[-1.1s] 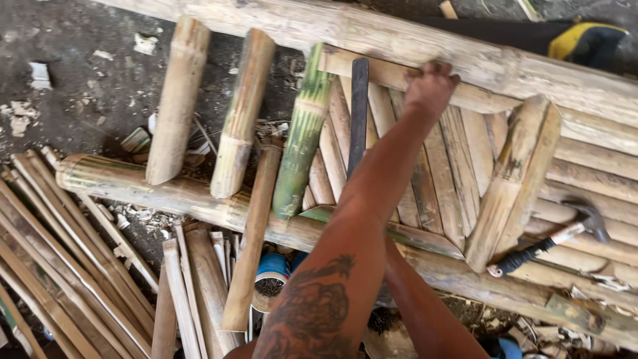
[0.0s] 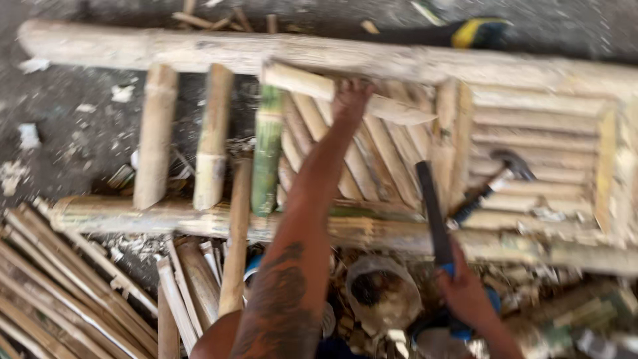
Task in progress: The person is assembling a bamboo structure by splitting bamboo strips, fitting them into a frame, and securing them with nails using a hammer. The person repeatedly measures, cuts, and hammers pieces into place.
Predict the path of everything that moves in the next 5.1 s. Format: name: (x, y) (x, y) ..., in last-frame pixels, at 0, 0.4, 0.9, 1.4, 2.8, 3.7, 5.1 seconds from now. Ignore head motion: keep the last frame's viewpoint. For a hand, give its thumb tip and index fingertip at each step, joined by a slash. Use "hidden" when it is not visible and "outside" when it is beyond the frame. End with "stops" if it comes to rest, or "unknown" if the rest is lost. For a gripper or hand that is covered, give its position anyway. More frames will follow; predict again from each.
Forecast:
pale pointed bamboo strip: (349, 97) (480, 238) (491, 256) (497, 274) (484, 285) (489, 276) (478, 201)
long metal file with blue handle: (435, 219) (604, 230) (580, 224) (588, 217) (565, 209) (574, 197) (565, 238)
left hand: (361, 103)/(374, 85) (460, 242)/(481, 258) (484, 269)/(482, 232) (489, 285)/(480, 263) (506, 291)/(494, 269) (493, 288)/(498, 270) (505, 214)/(510, 211)
right hand: (437, 267)/(455, 232) (552, 274)/(561, 277) (549, 275)/(560, 277) (557, 278)/(569, 277) (544, 269)/(558, 268) (552, 264)/(569, 263) (535, 283)/(539, 284)

